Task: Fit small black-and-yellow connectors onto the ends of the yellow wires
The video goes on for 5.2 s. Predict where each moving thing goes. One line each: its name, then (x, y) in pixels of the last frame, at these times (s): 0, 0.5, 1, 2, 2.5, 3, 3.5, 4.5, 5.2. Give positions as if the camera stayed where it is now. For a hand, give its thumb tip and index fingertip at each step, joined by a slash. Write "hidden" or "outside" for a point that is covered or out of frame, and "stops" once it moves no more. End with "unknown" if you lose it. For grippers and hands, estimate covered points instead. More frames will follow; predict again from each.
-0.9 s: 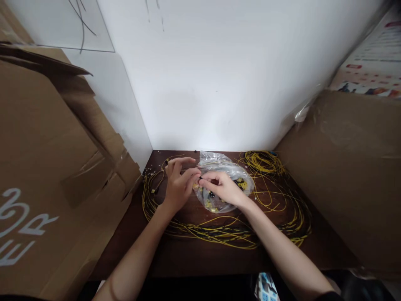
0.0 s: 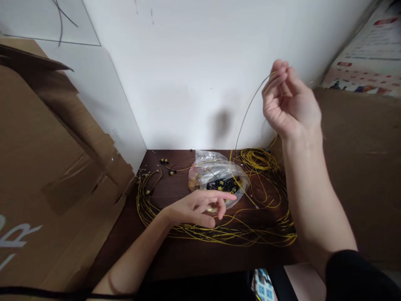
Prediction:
small black connector sleeve: (273, 76) (293, 63) (312, 49) (320, 96) (248, 153) (250, 158) (273, 156) (234, 162) (213, 176)
yellow and black wire pair: (271, 76) outside (300, 33) (286, 98) (234, 158) (235, 163) (241, 158) (227, 168) (227, 170)
left hand: (219, 229)/(238, 201) (210, 185)/(199, 157) (227, 200)/(247, 207) (197, 176)/(192, 175) (190, 168)/(187, 162) (174, 161)/(171, 154) (149, 154)/(154, 153) (192, 166)/(196, 163) (210, 182)/(212, 177)
right hand: (287, 75)/(291, 58) (311, 8)/outside (318, 43)/(324, 25) (337, 98)/(326, 91) (256, 146)/(249, 147) (256, 152)/(248, 155) (281, 150)/(273, 150) (241, 159)/(241, 157) (218, 174)/(217, 175)

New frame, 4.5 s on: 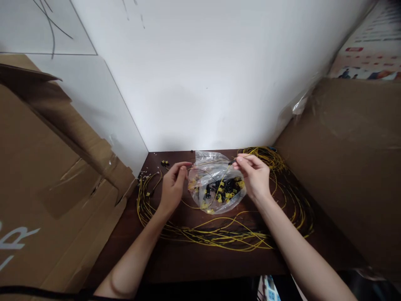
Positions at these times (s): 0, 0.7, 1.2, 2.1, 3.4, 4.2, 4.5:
small black connector sleeve: (231, 162) (209, 178) (207, 178) (212, 174) (209, 177) stops
left hand: (187, 168)/(192, 165) (207, 184)/(209, 179) (205, 184)/(209, 177) stops
right hand: (238, 159)/(239, 157) (214, 176)/(214, 176) (211, 178)/(211, 175) (217, 172)/(217, 172) (213, 177)/(213, 174) stops

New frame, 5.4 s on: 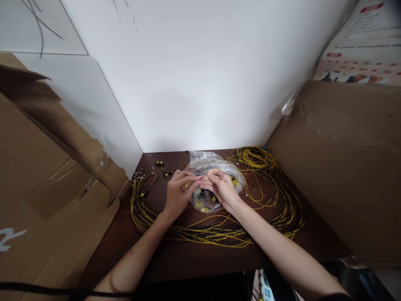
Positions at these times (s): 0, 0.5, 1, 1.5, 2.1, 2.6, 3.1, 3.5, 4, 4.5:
left hand: (199, 182)/(202, 180) (198, 181)/(199, 178) (195, 180)/(197, 178) (195, 178)/(193, 175) (197, 182)/(199, 177) (196, 182)/(199, 181) (195, 180)/(196, 180) stops

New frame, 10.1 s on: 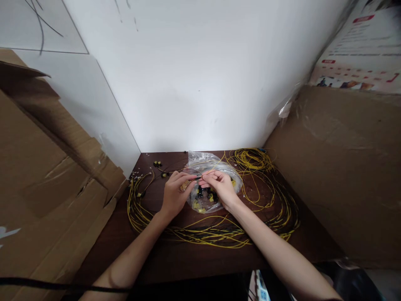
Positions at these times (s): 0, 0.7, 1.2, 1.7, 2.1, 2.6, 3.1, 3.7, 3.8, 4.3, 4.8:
right hand: (203, 176)/(203, 176) (202, 177)/(203, 177) (207, 172)/(206, 172) (207, 172)/(209, 171) (202, 178)/(203, 177) (202, 178)/(202, 176) (207, 172)/(209, 171) (203, 176)/(203, 175) (202, 177)/(203, 176) (202, 178)/(203, 177) (200, 180)/(200, 179)

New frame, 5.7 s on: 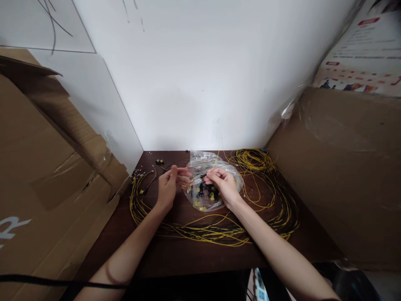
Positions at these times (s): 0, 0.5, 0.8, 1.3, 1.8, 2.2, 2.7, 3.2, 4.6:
small black connector sleeve: (203, 176) (208, 172) (210, 171) (209, 171) (208, 169) (205, 172) (200, 178) stops
yellow and black wire pair: (211, 169) (209, 170) (207, 170) (204, 170) (202, 168) (199, 171) (205, 173) stops
left hand: (178, 167)/(188, 171) (167, 162)/(178, 168) (172, 165)/(172, 165) (168, 165)/(168, 164) (167, 166)/(167, 165) (163, 162)/(165, 164) (199, 183)/(200, 178) (198, 183)/(199, 179) (195, 179)/(196, 178)
right hand: (207, 173)/(208, 174) (212, 170)/(213, 171) (213, 169)/(214, 170) (213, 169)/(214, 169) (213, 170)/(216, 170) (209, 171)/(212, 171) (203, 178)/(203, 176) (204, 176)/(205, 176) (201, 179)/(203, 179)

